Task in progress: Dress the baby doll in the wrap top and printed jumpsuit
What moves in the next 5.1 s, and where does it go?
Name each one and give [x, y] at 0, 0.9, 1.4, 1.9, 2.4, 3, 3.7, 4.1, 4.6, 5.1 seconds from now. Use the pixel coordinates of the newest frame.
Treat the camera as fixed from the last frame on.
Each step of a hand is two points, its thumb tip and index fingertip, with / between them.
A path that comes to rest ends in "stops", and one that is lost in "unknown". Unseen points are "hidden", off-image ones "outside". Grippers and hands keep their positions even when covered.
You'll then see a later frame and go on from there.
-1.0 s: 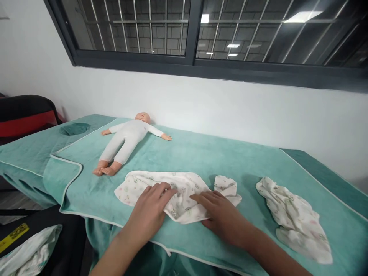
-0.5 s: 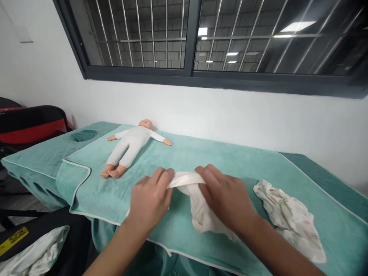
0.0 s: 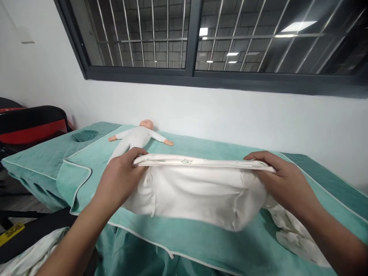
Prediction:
white printed wrap top: [198, 190] [188, 170] [189, 168] [187, 168] [190, 165] [186, 164] [187, 166] [187, 166] [189, 167] [189, 169]
left hand: [145, 161]/[148, 156] [181, 159]/[183, 157] [181, 154]/[180, 147] [181, 155]/[179, 150] [180, 167]/[179, 162] [181, 183]/[184, 179] [174, 182]/[177, 184] stops
right hand: [255, 167]/[244, 161] [193, 159]/[194, 154] [195, 157]/[198, 149] [193, 159]/[192, 154] [184, 166]/[187, 159] [189, 174]/[192, 165] [206, 184]/[205, 186] [205, 185]/[204, 188] [180, 164]/[183, 158] [191, 157]/[195, 152]

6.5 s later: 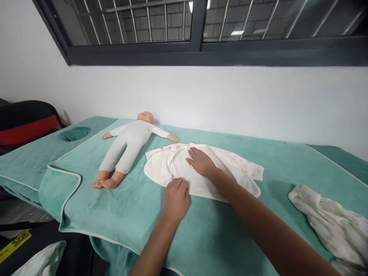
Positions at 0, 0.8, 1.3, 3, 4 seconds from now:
white printed wrap top: [202, 172] [201, 171] [201, 172] [185, 162] [175, 176]
baby doll: [134, 137] [134, 137] [134, 137] [143, 132] [201, 168]
left hand: [182, 188]/[187, 192] [183, 191]/[189, 198] [182, 190]/[188, 197] [130, 133]/[139, 138] [181, 156]/[186, 158]
right hand: [188, 159]/[188, 152] [173, 163]/[175, 154] [174, 172]/[177, 162] unknown

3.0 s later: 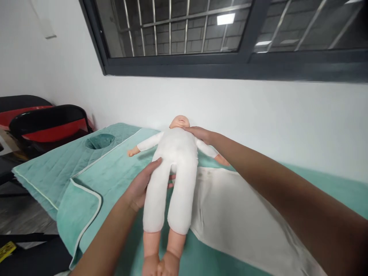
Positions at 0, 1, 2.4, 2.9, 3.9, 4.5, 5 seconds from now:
white printed wrap top: [241, 219] [214, 224] [218, 203] [214, 210] [282, 237] [228, 208] [217, 202]
baby doll: [176, 157] [250, 217] [251, 213] [242, 207] [242, 213] [244, 211] [238, 212]
left hand: [163, 160]/[170, 163] [222, 194]/[227, 196] [209, 180]/[204, 177] [200, 178]/[199, 173] [263, 207]/[263, 199] [197, 179]/[202, 166] [179, 178]/[180, 167]

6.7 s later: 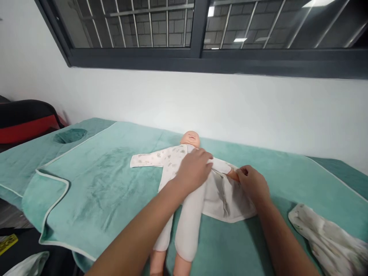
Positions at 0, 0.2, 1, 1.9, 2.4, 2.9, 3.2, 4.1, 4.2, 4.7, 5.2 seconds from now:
white printed wrap top: [204, 188] [208, 194] [205, 188] [210, 171] [199, 167] [185, 170] [181, 172] [181, 176] [182, 176] [170, 167] [170, 167]
baby doll: [187, 188] [184, 183] [176, 180] [187, 183] [183, 184] [182, 187] stops
printed jumpsuit: [331, 242] [331, 242] [331, 242] [331, 242] [331, 242] [331, 242] [331, 242] [342, 268] [296, 245] [170, 210] [182, 239]
left hand: [209, 164]/[211, 164] [224, 171]/[227, 168] [209, 160]/[215, 159] [207, 149]/[212, 147] [196, 149]/[194, 147] [179, 172]/[185, 158] [169, 171]/[170, 158] [164, 183]/[164, 182] [167, 187]/[167, 187] [163, 240]/[147, 179] [170, 246]/[174, 220]
right hand: [241, 170]/[241, 174] [244, 172]/[241, 173] [245, 161]/[243, 168] [218, 184]/[210, 161] [198, 197]/[194, 177] [183, 199]/[180, 199] [200, 212]/[200, 200] [326, 253]/[326, 252] [299, 235]/[286, 227] [200, 184]/[182, 172] [217, 192]/[192, 178]

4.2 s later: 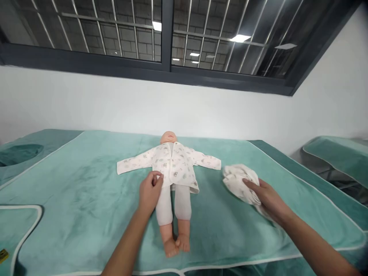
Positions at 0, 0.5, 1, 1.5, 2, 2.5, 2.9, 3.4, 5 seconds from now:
white printed wrap top: [174, 166] [182, 164] stops
printed jumpsuit: [244, 186] [175, 183] [189, 192] [198, 210] [204, 209] [208, 228] [196, 236] [188, 224] outside
left hand: [163, 177]/[162, 178] [175, 201]/[155, 166] [183, 198]/[179, 188] [166, 164]/[173, 173] [179, 171]/[174, 156] [216, 152]/[203, 113] [189, 162]/[183, 159] [183, 158]/[181, 158] [188, 218]/[183, 202]
right hand: [245, 180]/[240, 180] [191, 161]/[176, 159] [204, 158]/[187, 156] [231, 166]/[226, 168] [224, 161]/[216, 166] [215, 160]/[199, 132] [182, 165]/[191, 154] [184, 176]/[174, 172] [197, 237]/[177, 226]

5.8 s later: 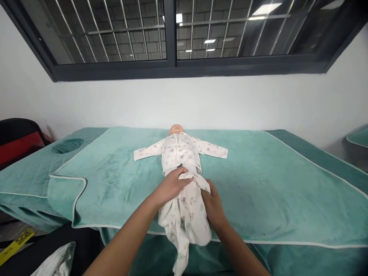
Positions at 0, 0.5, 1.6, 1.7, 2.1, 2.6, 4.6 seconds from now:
printed jumpsuit: [185, 211] [185, 196] [182, 190] [181, 190] [178, 188] [175, 189] [171, 197]
left hand: [195, 176]/[193, 180] [186, 160]/[187, 158] [177, 154]/[177, 157] [176, 152]/[177, 156] [175, 156]/[175, 155] [170, 162]/[173, 161] unknown
right hand: [200, 187]/[200, 188] [196, 167]/[194, 169] [178, 167]/[179, 163] [175, 167]/[177, 165] [176, 168]/[172, 163] [173, 175]/[169, 173] [173, 189]/[168, 184]

